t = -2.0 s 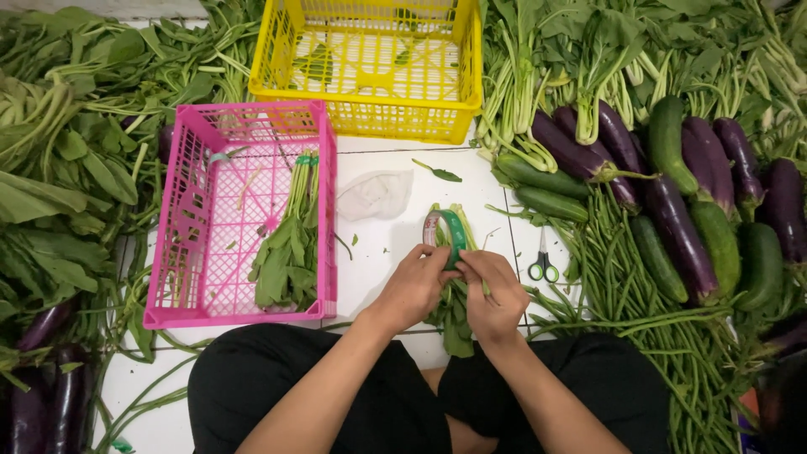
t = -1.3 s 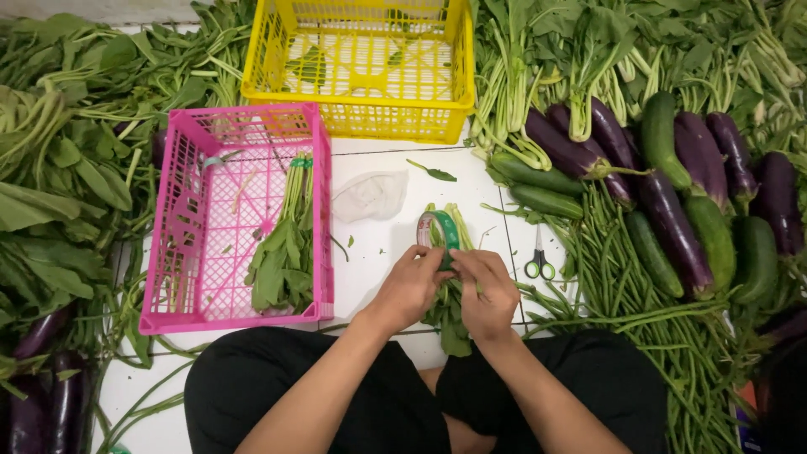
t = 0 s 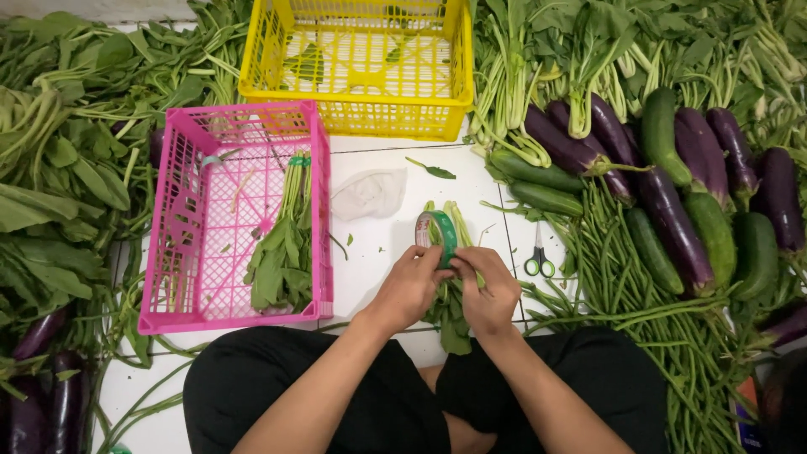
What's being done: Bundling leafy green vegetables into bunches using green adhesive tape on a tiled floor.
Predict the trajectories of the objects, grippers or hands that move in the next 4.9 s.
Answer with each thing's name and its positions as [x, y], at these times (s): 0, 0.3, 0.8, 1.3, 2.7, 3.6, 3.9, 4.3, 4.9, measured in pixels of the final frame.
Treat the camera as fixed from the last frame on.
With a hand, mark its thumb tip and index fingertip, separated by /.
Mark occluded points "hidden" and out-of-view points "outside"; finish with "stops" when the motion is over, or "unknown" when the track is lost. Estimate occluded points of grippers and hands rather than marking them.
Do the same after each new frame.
roll of green tape: [436, 237] [436, 239] [434, 237] [432, 236] [435, 266] [433, 268] [429, 274] [427, 277] [410, 299]
left hand: [442, 263]/[446, 264] [444, 265]/[446, 267] [442, 264]/[443, 266] [444, 264]/[442, 260] [452, 279]/[446, 252] [447, 280]/[445, 260] [447, 291]/[444, 261] [444, 295]/[451, 251] [444, 295]/[454, 249]
right hand: [459, 254]/[456, 249] [461, 253]/[455, 254] [459, 254]/[455, 252] [456, 252]/[455, 247] [461, 249]/[471, 238] [474, 239]/[491, 231] [482, 234]/[500, 228] [478, 236]/[495, 228] [471, 239]/[485, 232]

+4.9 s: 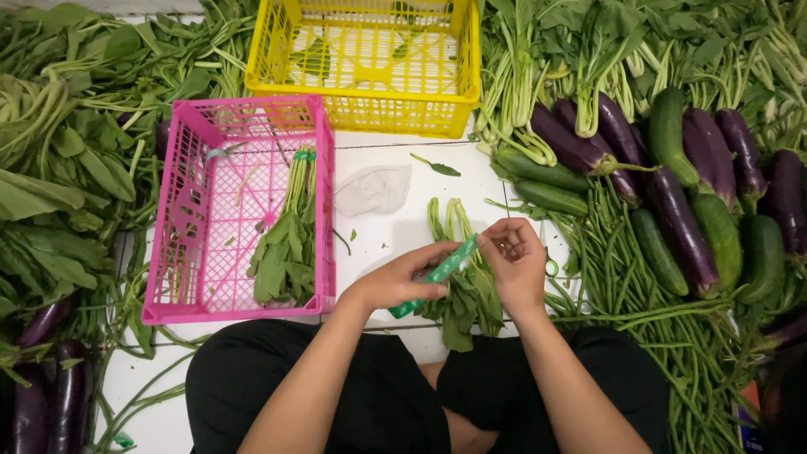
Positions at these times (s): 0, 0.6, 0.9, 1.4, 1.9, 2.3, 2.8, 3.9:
roll of green tape: [414, 296] [421, 304] [421, 304] [427, 304] [432, 301] [433, 298] stops
scissors with black and green handles: [550, 262] [550, 262] [550, 262] [550, 262] [538, 253] [533, 254] [527, 252] [493, 289]
left hand: [448, 292]/[459, 247] [450, 308]/[461, 252] [452, 303]/[461, 249] [449, 290]/[459, 239] [448, 293]/[454, 235] [450, 304]/[456, 229] [452, 307]/[457, 234] [453, 303]/[457, 237]
right hand: [476, 238]/[490, 231] [479, 238]/[487, 230] [510, 225]/[516, 209] [532, 242]/[542, 239] [537, 262]/[549, 249] [540, 267]/[556, 246] [538, 262]/[548, 259] [506, 312]/[498, 291]

